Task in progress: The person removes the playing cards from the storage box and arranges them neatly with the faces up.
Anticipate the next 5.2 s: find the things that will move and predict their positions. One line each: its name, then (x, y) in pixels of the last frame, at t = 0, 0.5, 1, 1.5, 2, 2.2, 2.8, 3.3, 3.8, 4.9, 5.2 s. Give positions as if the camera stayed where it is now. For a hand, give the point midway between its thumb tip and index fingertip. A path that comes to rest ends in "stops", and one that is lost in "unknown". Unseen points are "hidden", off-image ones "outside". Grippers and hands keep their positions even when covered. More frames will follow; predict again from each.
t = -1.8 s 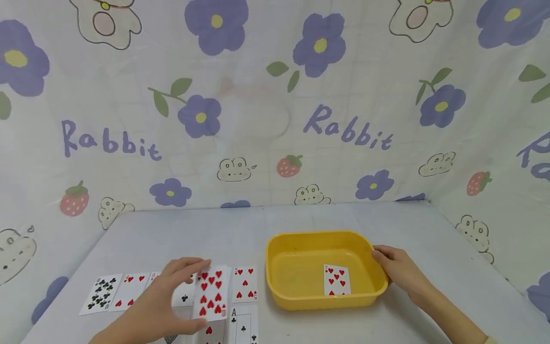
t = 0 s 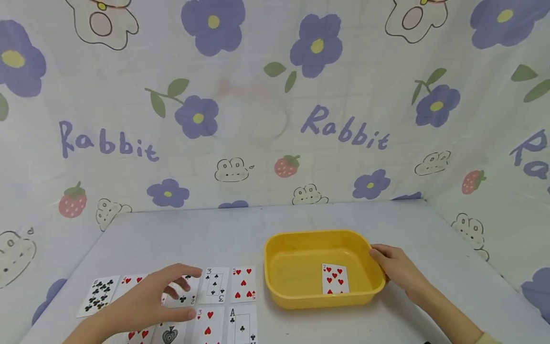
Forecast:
seven of hearts card: (335, 280) (335, 280) (335, 280) (334, 278) (337, 279) (336, 279) (336, 279) (336, 279) (336, 279) (254, 285) (197, 306)
left hand: (212, 279) (299, 258) (331, 262) (331, 264) (334, 265) (335, 265) (333, 264) (333, 266) (332, 265) (260, 272) (208, 291)

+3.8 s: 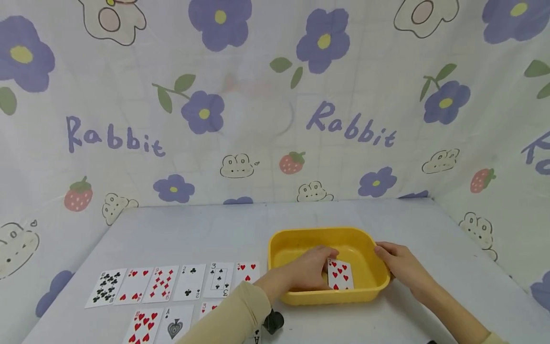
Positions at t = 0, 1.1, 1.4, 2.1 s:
seven of hearts card: (340, 276) (259, 281) (202, 300) (111, 323)
left hand: (337, 263) (265, 268) (213, 286) (128, 306)

